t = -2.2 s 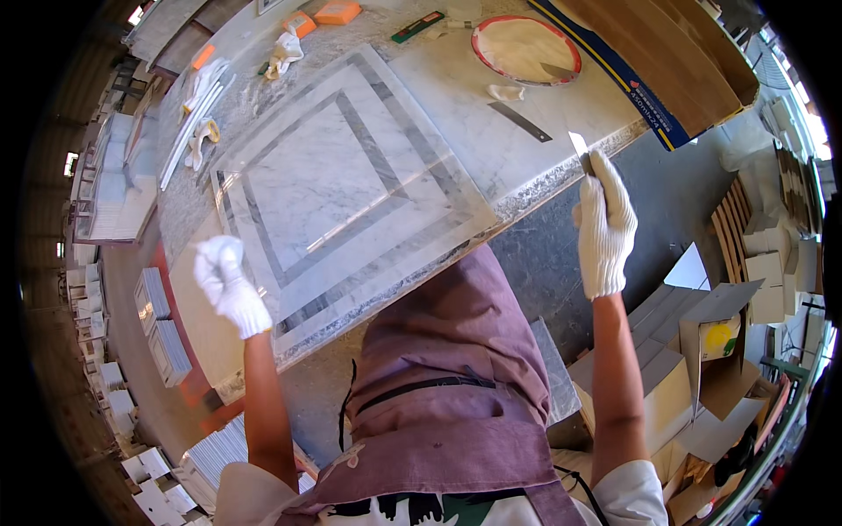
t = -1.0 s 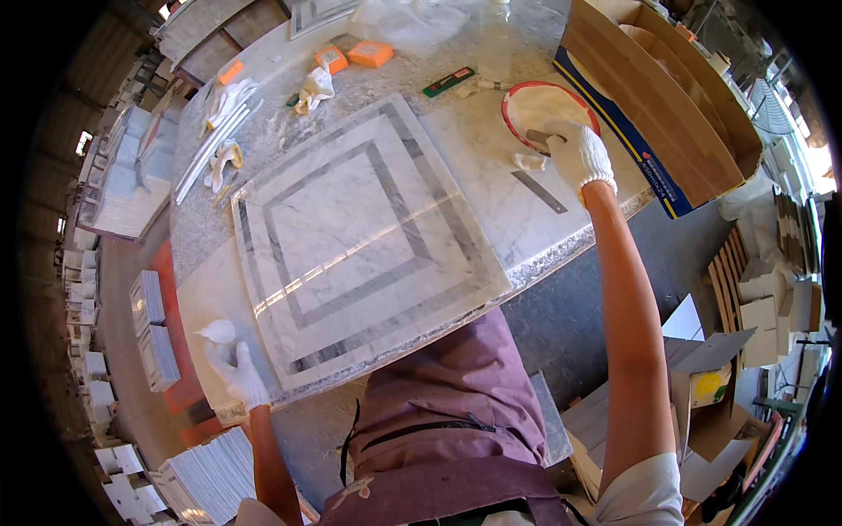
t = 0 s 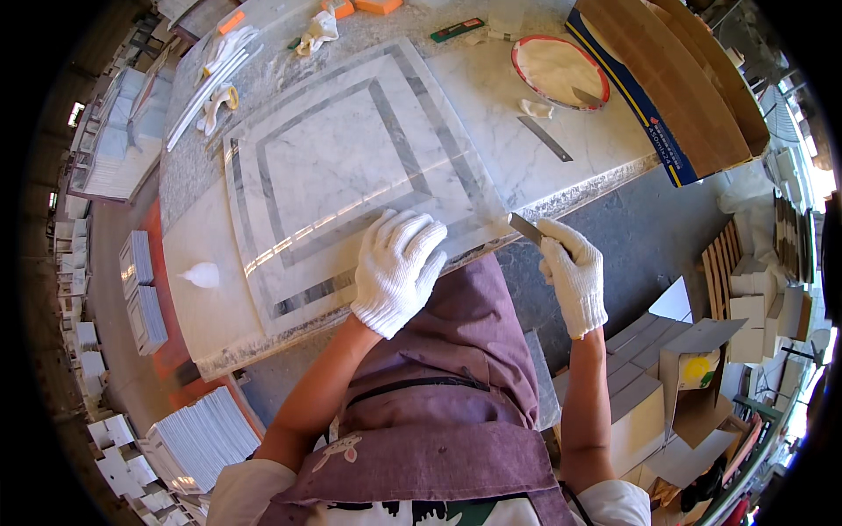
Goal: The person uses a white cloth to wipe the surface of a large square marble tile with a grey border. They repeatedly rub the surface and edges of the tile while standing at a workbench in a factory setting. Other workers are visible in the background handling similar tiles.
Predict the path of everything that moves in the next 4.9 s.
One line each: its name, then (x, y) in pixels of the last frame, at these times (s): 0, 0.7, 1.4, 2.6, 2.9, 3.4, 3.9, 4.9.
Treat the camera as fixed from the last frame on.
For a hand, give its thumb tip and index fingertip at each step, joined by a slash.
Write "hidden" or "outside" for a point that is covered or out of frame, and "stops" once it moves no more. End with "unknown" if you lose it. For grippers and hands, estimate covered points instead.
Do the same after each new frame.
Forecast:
thin metal scraper blade: (528, 229) (521, 228) (592, 84) (605, 245) (573, 222) (486, 208) (476, 204) (477, 210)
left hand: (438, 252)/(441, 230) (436, 254)/(440, 235) (491, 239)/(491, 192) (523, 320)/(538, 261) (505, 257)/(492, 196) (446, 283)/(452, 260) (446, 281)/(454, 260) (446, 276)/(454, 258)
right hand: (546, 240)/(539, 224) (539, 238)/(533, 224) (603, 110)/(587, 98) (598, 272)/(587, 263) (574, 253)/(569, 235) (520, 227)/(512, 209) (517, 220)/(502, 202) (517, 225)/(503, 206)

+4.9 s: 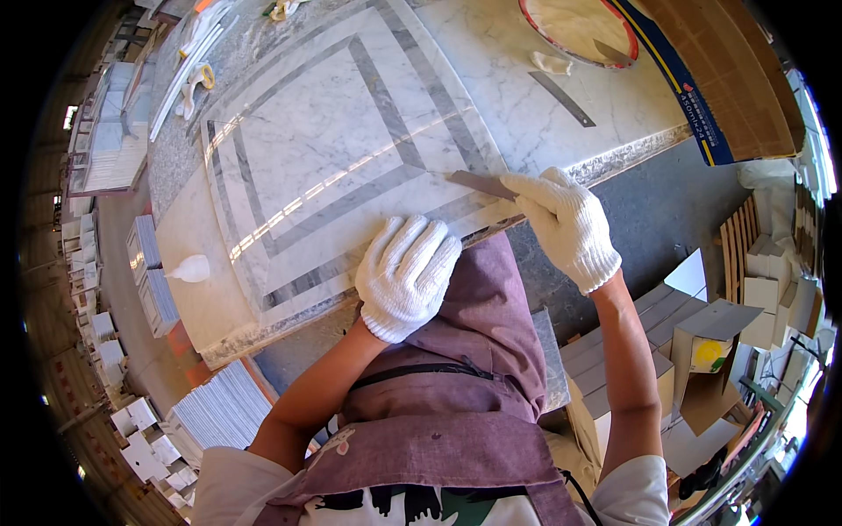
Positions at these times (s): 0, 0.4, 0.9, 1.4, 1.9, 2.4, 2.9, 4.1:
thin metal scraper blade: (482, 184) (485, 178) (492, 170) (482, 184) (480, 180) (470, 192) (468, 183) (482, 202)
right hand: (528, 202)/(512, 180) (526, 203)/(514, 178) (526, 203)/(518, 179) (521, 209)/(511, 186) (530, 191)/(511, 171) (521, 194)/(500, 177) (521, 189)/(499, 174) (529, 219)/(515, 198)

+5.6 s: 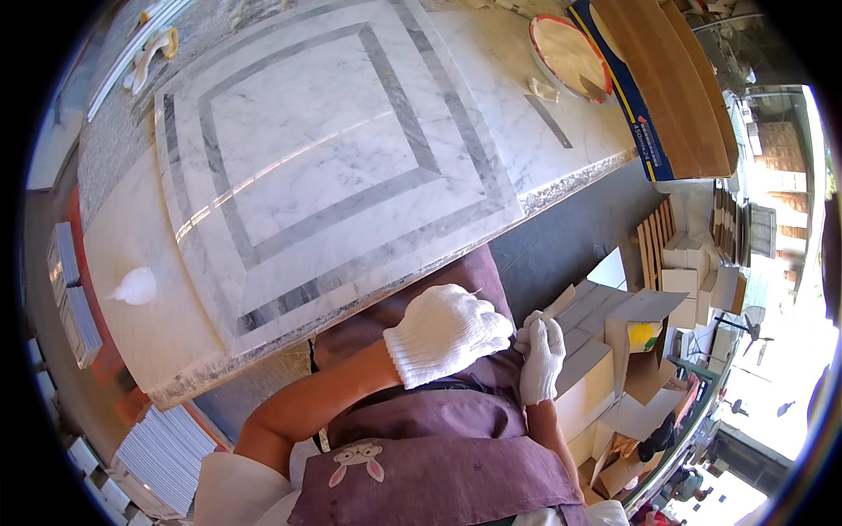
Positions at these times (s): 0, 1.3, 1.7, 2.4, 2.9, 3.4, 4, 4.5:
thin metal scraper blade: hidden (531, 278) (491, 195) (471, 228) (502, 300) (505, 292) (530, 273) (590, 99)
left hand: (502, 342)/(497, 332) (471, 281)/(483, 257) (431, 248)/(448, 224) (434, 243)/(448, 223) (435, 239)/(448, 221) (450, 248)/(466, 227) (488, 270)/(499, 238) (416, 330)/(399, 329)
right hand: (538, 321)/(530, 318) (518, 300)/(518, 291) (513, 233)/(516, 209) (504, 251)/(501, 230) (509, 316)/(496, 316) (515, 311)/(501, 310) (538, 295)/(530, 286) (610, 121)/(604, 108)

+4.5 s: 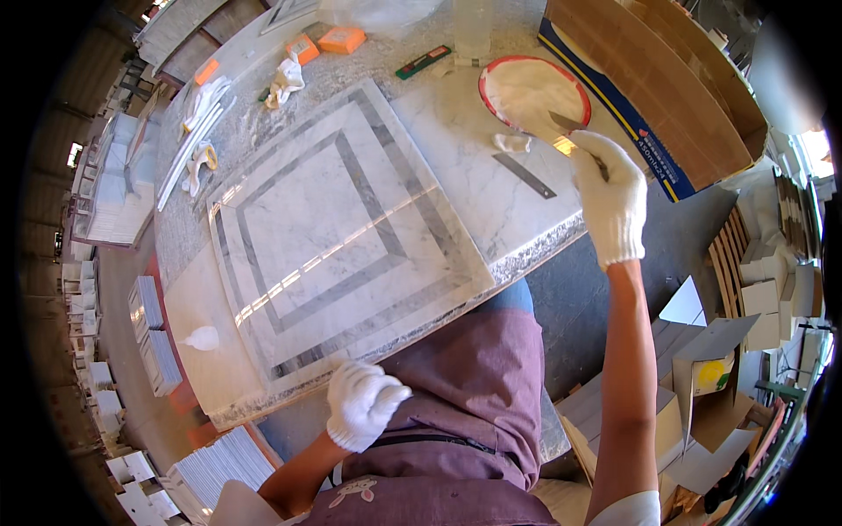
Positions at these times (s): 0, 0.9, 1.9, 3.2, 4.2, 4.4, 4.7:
thin metal scraper blade: (553, 138) (523, 116) (506, 282) (511, 297) (484, 280) stops
small white squeeze bottle: (203, 339) (203, 339) (203, 339) (363, 292) stops
left hand: (404, 387)/(391, 386) (224, 365)/(212, 362) (206, 337)/(206, 331) (391, 295)/(375, 273) stops
right hand: (580, 155)/(574, 142) (550, 125)/(542, 118) (532, 303)/(534, 289) (511, 324)/(511, 283) (499, 313)/(494, 285) stops

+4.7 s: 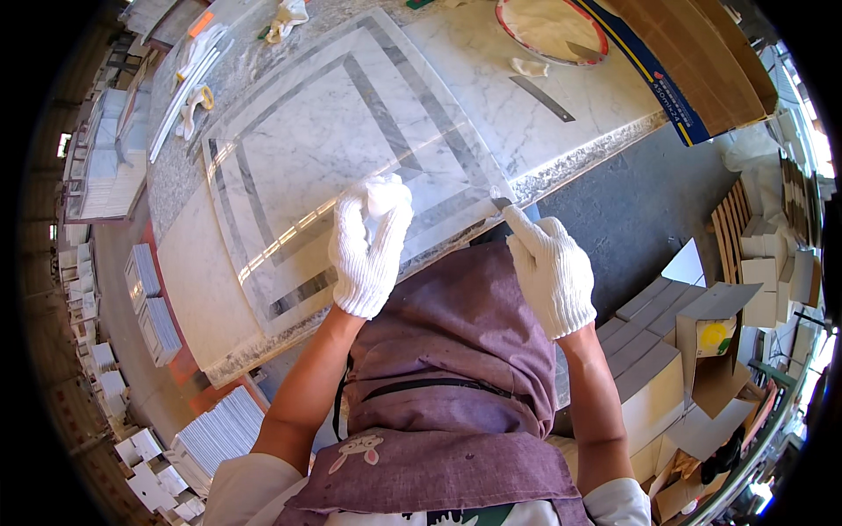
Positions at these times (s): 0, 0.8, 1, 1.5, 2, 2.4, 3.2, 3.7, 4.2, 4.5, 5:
thin metal scraper blade: (504, 205) (548, 214) (531, 229) (527, 225) (526, 224) (526, 224) (527, 224) (532, 225) (538, 222) (544, 223) (550, 231)
small white squeeze bottle: (383, 195) (429, 177) (433, 179) (446, 186) (448, 185) (449, 185) (449, 186) (391, 179) (204, 263) (210, 267) (209, 273)
left hand: (403, 210)/(386, 188) (419, 192)/(423, 156) (423, 191)/(436, 158) (428, 191)/(451, 165) (428, 192)/(453, 165) (427, 194)/(454, 166) (427, 195)/(455, 167) (384, 191)/(377, 159) (207, 260)/(200, 253) (218, 267)/(203, 263) (225, 305)/(197, 305)
right hand: (520, 240)/(514, 212) (539, 247)/(547, 219) (523, 253)/(532, 232) (518, 253)/(528, 228) (519, 249)/(527, 228) (518, 250)/(526, 229) (518, 251)/(527, 228) (523, 250)/(532, 229) (532, 248)/(541, 226) (538, 249)/(550, 225) (542, 249)/(551, 229)

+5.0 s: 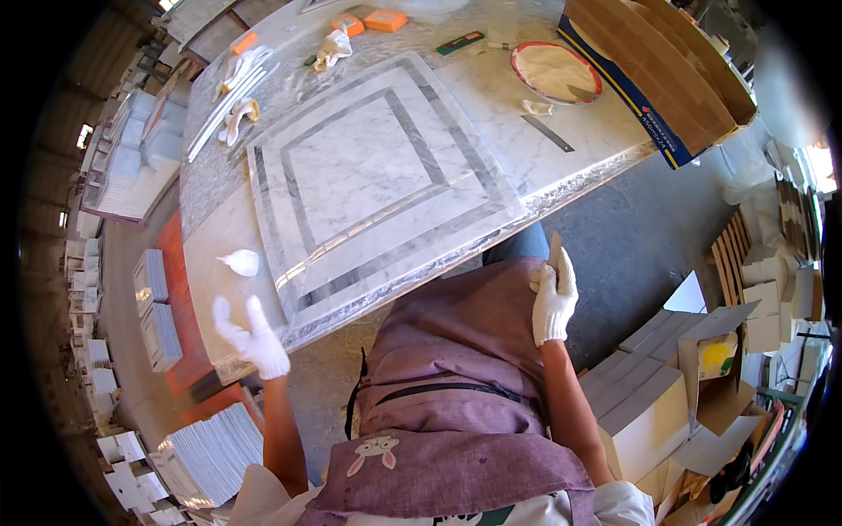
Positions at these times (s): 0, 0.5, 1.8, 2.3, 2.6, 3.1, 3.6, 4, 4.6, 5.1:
thin metal scraper blade: (555, 251) (559, 284) (522, 192) (494, 191) (493, 190) (494, 196) (491, 225) (465, 244) (481, 265) (511, 266)
left hand: (250, 298)/(221, 295) (479, 250)/(476, 200) (525, 323)/(539, 296) (457, 263)/(462, 240) (455, 261)/(463, 241) (454, 259)/(462, 240) (454, 257)/(456, 234) (491, 260)/(490, 263) (483, 282)/(475, 268) (494, 297)/(510, 279)
right hand: (548, 267)/(556, 250) (564, 298)/(560, 290) (544, 220)/(541, 200) (530, 212)/(522, 195) (527, 207)/(517, 191) (527, 215)/(518, 200) (521, 249)/(513, 227) (497, 286)/(496, 245) (506, 295)/(509, 253) (527, 288)/(501, 285)

